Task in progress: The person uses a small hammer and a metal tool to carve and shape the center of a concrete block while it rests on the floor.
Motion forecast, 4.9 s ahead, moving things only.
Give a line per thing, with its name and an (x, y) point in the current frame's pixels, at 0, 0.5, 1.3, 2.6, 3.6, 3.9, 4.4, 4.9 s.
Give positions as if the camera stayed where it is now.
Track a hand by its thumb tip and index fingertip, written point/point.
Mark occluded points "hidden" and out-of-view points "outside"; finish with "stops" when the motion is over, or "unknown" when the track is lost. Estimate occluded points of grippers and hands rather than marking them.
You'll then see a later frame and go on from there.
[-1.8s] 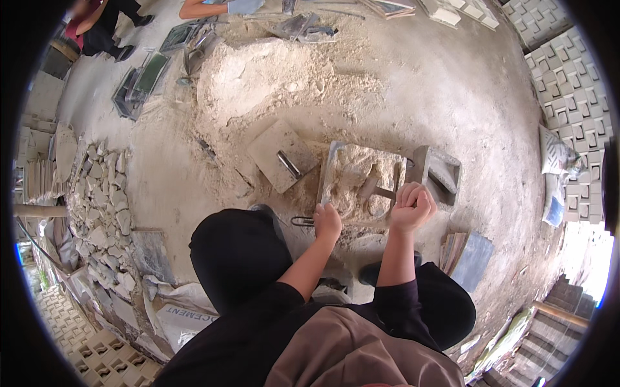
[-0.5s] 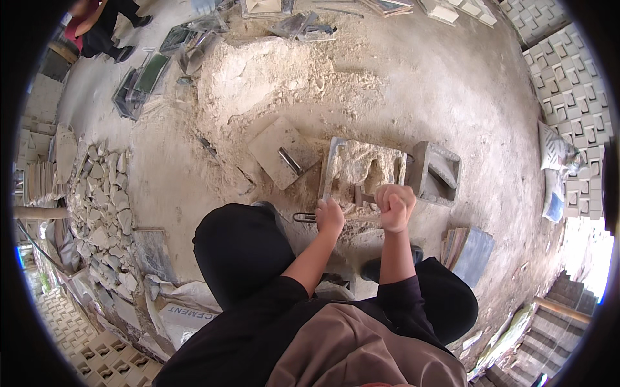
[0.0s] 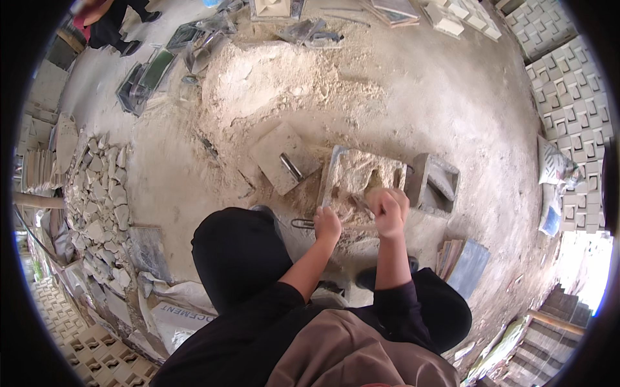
small hammer: (362, 204) (342, 193) (356, 201) (327, 206) (360, 202) (355, 199) (354, 207) (339, 225)
left hand: (332, 214)/(329, 210) (324, 213)/(325, 213) (325, 211)/(324, 211) (320, 196)/(335, 190) (326, 198)/(328, 189) (322, 199)/(326, 192) (310, 193)/(317, 188) (311, 195)/(319, 189)
right hand: (387, 191)/(383, 211) (364, 189)/(368, 208) (378, 184)/(385, 196) (348, 179)/(341, 200) (405, 180)/(394, 197) (395, 171)/(385, 189) (380, 180)/(371, 199) (366, 207)/(358, 226)

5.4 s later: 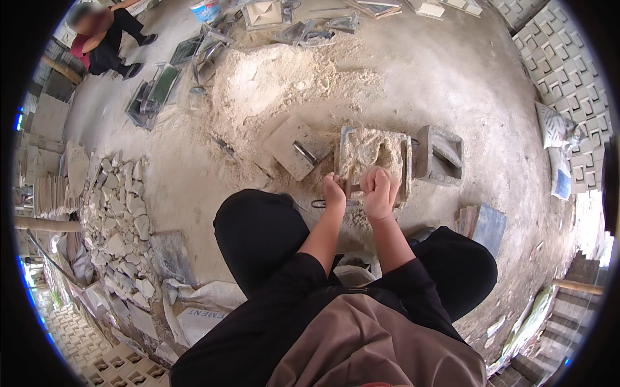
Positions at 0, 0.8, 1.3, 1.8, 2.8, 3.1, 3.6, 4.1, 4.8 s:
small hammer: (356, 188) (364, 182) (367, 184) (364, 184) (365, 185) (363, 177) (367, 160) (360, 139) (363, 118)
left hand: (325, 173)/(331, 169) (326, 173)/(333, 170) (326, 174)/(331, 170) (324, 172)/(330, 169) (324, 174)/(329, 170) (325, 172)/(329, 169) (324, 172)/(329, 169) (320, 151)/(330, 152) (326, 147)/(340, 144)
right hand: (378, 167)/(373, 185) (382, 166)/(384, 183) (381, 174)/(385, 189) (388, 171)/(381, 188) (392, 171)/(383, 186) (387, 158)/(379, 174) (393, 141)/(385, 155) (387, 117)/(380, 133) (392, 100)/(386, 112)

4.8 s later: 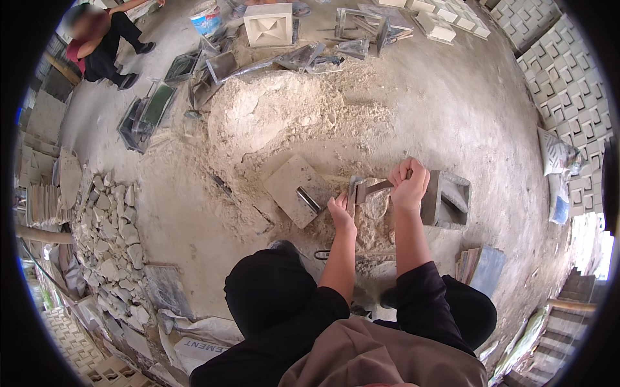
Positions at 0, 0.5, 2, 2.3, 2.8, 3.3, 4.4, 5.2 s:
small hammer: (379, 187) (413, 221) (433, 229) (394, 206) (382, 197) (379, 188) (370, 188) (368, 202)
left hand: (330, 199)/(345, 193) (364, 207)/(347, 192) (364, 211)/(366, 193) (349, 202)/(345, 187) (354, 201)/(351, 187) (354, 201)/(351, 186) (354, 201)/(347, 185) (348, 200)/(344, 187)
right hand: (412, 167)/(405, 182) (469, 214)/(455, 229) (476, 219)/(462, 234) (437, 189)/(425, 208) (432, 170)/(422, 191) (422, 165)/(415, 184) (404, 160)/(397, 181) (403, 197)/(393, 217)

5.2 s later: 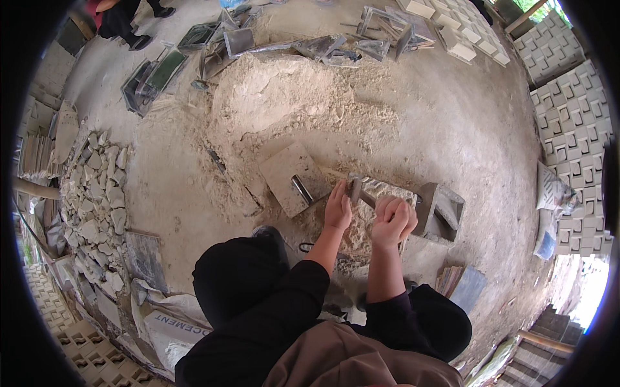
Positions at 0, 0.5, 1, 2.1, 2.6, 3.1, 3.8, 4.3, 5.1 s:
small hammer: (368, 198) (373, 199) (371, 208) (369, 250) (362, 251) (364, 228) (375, 194) (371, 204) (377, 241)
left hand: (345, 194)/(344, 180) (346, 194)/(344, 180) (345, 193)/(345, 183) (324, 205)/(339, 206) (321, 209)/(331, 211) (328, 214)/(334, 215) (327, 215)/(332, 218) stops
right hand: (405, 199)/(391, 218) (415, 181)/(401, 199) (409, 198)/(399, 217) (406, 228)/(394, 245) (401, 234)/(387, 250) (408, 218)/(394, 233) (419, 178)/(407, 191) (407, 194)/(395, 211) (422, 236)/(403, 251)

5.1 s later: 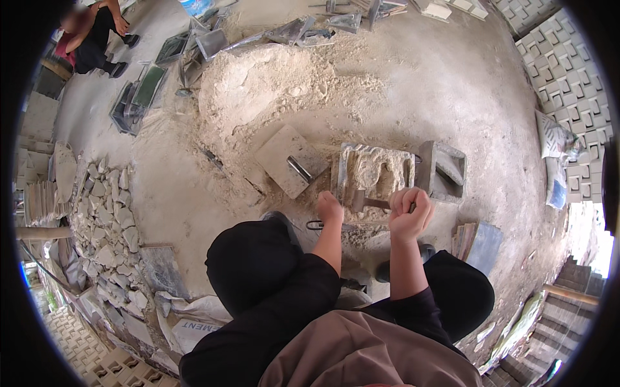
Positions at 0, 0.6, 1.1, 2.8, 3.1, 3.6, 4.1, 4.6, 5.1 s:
small hammer: (376, 203) (368, 210) (361, 217) (368, 224) (362, 211) (364, 196) (373, 182) (374, 191) (365, 196)
right hand: (421, 190)/(404, 210) (322, 205)/(319, 222) (390, 218)/(385, 235) (405, 221)/(392, 237) (397, 206)/(384, 222) (397, 191)/(385, 207) (406, 161)/(395, 179) (410, 169)/(399, 188) (401, 172)/(389, 193)

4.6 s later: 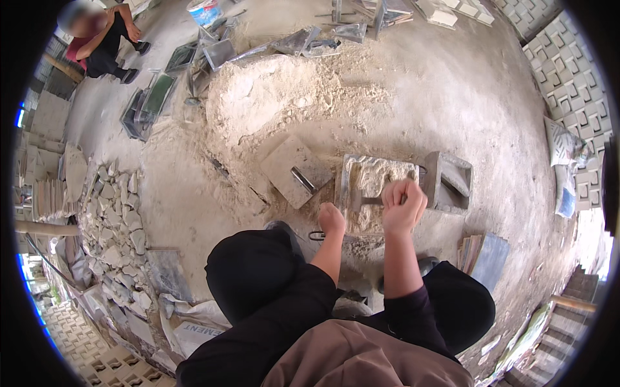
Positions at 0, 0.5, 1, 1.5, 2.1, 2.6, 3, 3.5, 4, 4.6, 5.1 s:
small hammer: (372, 201) (362, 206) (356, 219) (354, 240) (355, 233) (360, 231) (357, 230) (364, 208) (363, 182) (366, 158) (429, 166)
left hand: (328, 201)/(332, 207) (328, 199)/(333, 205) (332, 202)/(335, 203) (328, 200)/(336, 200) (328, 200)/(334, 200) (329, 200)/(335, 201) (329, 199)/(333, 202) (332, 202)/(335, 202) (329, 204)/(335, 205) (328, 202)/(333, 204) (376, 203)/(373, 185)
right hand: (409, 179)/(398, 198) (399, 182)/(387, 203) (396, 198)/(383, 220) (387, 232)/(374, 251) (389, 227)/(377, 245) (399, 224)/(386, 242) (390, 225)/(378, 241) (398, 193)/(386, 212) (394, 158)/(384, 179) (398, 132)/(389, 150) (477, 133)/(470, 165)

